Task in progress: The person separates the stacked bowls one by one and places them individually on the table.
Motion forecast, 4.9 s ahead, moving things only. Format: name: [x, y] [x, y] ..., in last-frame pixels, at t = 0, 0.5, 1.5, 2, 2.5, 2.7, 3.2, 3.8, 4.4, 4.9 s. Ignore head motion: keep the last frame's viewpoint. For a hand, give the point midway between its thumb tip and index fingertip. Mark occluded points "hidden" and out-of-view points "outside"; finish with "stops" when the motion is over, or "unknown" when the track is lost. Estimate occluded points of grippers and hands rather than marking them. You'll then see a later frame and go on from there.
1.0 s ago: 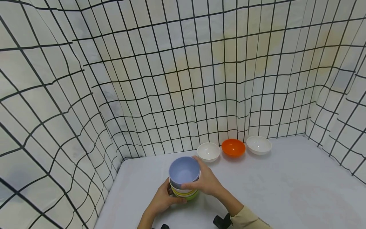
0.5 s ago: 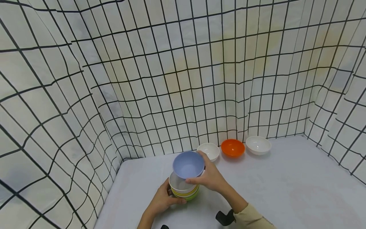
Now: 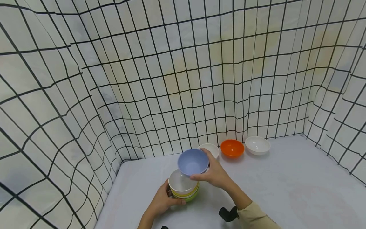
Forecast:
blue bowl: [193, 163] [201, 160] [238, 162] [252, 163] [261, 166] [264, 166] [271, 165] [275, 164] stops
right hand: [189, 161] [195, 158] [232, 159] [246, 162] [255, 164] [258, 164] [265, 164] [270, 163] stops

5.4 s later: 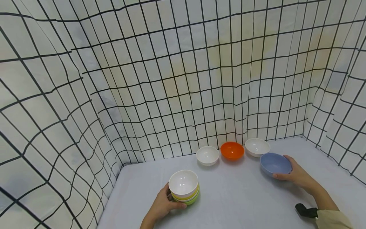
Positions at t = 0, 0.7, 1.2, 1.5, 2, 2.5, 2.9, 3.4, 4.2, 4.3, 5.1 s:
white bowl: [184, 184] [184, 184] [184, 184] [184, 184] [184, 184] [184, 184] [184, 184] [183, 183] [183, 183] [183, 182] [192, 174]
right hand: [272, 163] [269, 159] [251, 158] [230, 166] [203, 177] [185, 179] [181, 179] [177, 180] [177, 179] [177, 178] [186, 171]

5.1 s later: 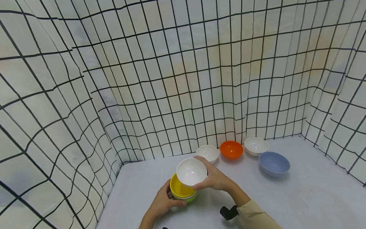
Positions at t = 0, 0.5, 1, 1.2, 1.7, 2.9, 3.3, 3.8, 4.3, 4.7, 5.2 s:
white bowl: [192, 172] [201, 171] [214, 173] [218, 174] [228, 174] [239, 170] stops
right hand: [186, 170] [196, 169] [208, 171] [212, 172] [221, 173] [234, 167] [234, 167] unknown

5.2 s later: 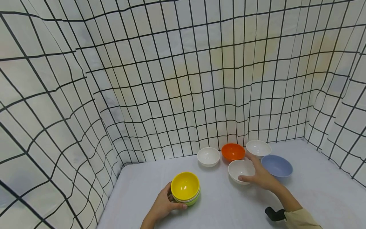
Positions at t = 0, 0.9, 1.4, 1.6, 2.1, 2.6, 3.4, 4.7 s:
right hand: [233, 163] [207, 179] [193, 180] [189, 180] [184, 182] [182, 182] stops

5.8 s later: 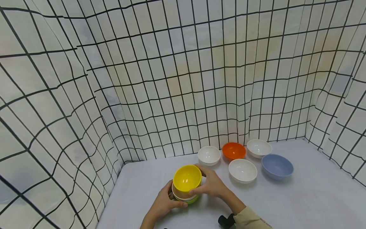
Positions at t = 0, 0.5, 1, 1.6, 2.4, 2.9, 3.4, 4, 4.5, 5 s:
yellow bowl: [187, 179] [191, 172] [195, 169] [199, 167] [208, 169] [212, 173] stops
right hand: [183, 176] [188, 170] [191, 166] [195, 164] [203, 166] [206, 170] stops

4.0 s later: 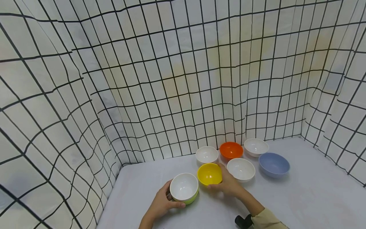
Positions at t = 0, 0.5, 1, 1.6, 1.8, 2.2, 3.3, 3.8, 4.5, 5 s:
white bowl: [184, 187] [184, 187] [184, 187] [184, 187] [184, 187] [184, 187] [182, 187] [183, 187] [184, 181] [184, 177]
green bowl: [188, 202] [188, 202] [188, 202] [188, 202] [188, 202] [188, 202] [188, 202] [188, 202] [183, 197] [177, 191]
right hand: [204, 174] [204, 173] [204, 173] [203, 171] [201, 171] [189, 181] [179, 185] [179, 185] [178, 181] [179, 177]

